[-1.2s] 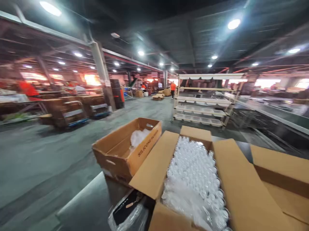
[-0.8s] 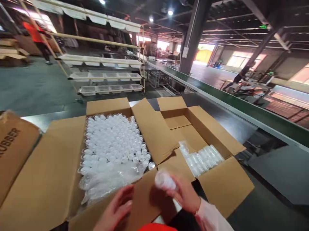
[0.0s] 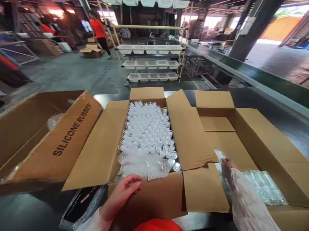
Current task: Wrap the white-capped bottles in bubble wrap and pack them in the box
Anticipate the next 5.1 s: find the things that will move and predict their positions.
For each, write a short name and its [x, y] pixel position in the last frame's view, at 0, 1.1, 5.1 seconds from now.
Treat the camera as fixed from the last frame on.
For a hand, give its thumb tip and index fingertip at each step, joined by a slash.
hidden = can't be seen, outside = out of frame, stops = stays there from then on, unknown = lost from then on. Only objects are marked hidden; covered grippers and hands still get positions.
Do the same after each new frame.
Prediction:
white-capped bottle: hidden [159, 172] [152, 200]
bubble wrap pouch: [157, 167] [182, 168] [140, 215]
left hand: [141, 182]/[141, 181] [164, 158]/[165, 164] [151, 191]/[162, 199]

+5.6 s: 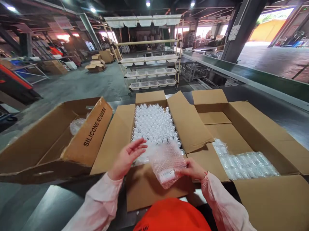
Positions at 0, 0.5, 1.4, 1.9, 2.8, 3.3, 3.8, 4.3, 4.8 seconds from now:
white-capped bottle: [167, 175] [173, 184] [229, 152] [228, 150] [225, 147] stops
bubble wrap pouch: [167, 164] [173, 181] [227, 149] [226, 148] [225, 146] stops
bubble wrap pouch: hidden hidden hidden hidden [155, 141] [166, 158] [209, 132] [194, 150] [191, 154]
white-capped bottle: hidden hidden hidden hidden hidden hidden hidden [167, 149] [170, 161]
left hand: [148, 154]/[152, 145] [167, 184]/[172, 177] [176, 165]/[175, 159] [155, 155]/[155, 156] [156, 143]/[154, 135] [165, 152]/[165, 146] [174, 150]/[174, 147] [168, 150]/[169, 144] [166, 166]/[163, 158]

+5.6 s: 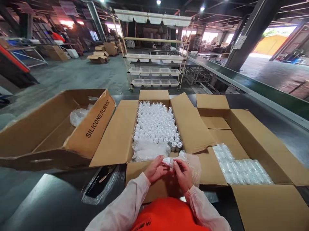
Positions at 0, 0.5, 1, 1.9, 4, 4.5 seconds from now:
bubble wrap pouch: [190, 168] [185, 173] [179, 177] [175, 170] [232, 148] [229, 145]
white-capped bottle: [168, 162] [167, 171] [167, 180] [179, 176] [234, 149] [229, 146]
left hand: [164, 158]/[166, 158] [168, 167]/[172, 169] [172, 186]/[173, 184] [168, 172]/[177, 158] [160, 146]/[158, 147] [167, 142]/[167, 144]
right hand: [174, 163]/[171, 162] [171, 169]/[169, 166] [166, 183]/[160, 172] [179, 161]/[176, 163] [231, 140]/[236, 139] [173, 147]/[172, 141]

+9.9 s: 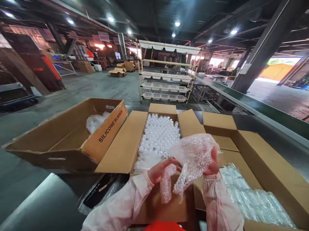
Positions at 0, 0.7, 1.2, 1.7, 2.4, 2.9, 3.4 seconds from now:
torn bubble wrap piece: [191, 159] [179, 156] [171, 159] [117, 133] [65, 146] stops
bubble wrap pouch: hidden hidden hidden hidden hidden [149, 156] [151, 141]
left hand: [173, 158]/[180, 162] [167, 157]/[165, 157] [161, 152]/[163, 150] [113, 133]/[105, 126] unknown
right hand: [213, 146]/[200, 146] [195, 152]/[191, 143] [167, 166]/[167, 159] [139, 170]/[135, 162] [129, 167]/[121, 165] [137, 164]/[133, 163] [159, 135]/[160, 142]

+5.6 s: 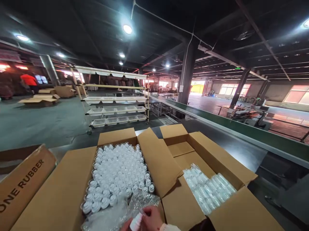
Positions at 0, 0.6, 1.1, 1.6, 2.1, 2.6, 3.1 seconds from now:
bubble wrap pouch: hidden [140, 206] [133, 216] [130, 217] [133, 224] [135, 209] [137, 224]
white-capped bottle: hidden outside outside [129, 220] [142, 215] [138, 227] [135, 229]

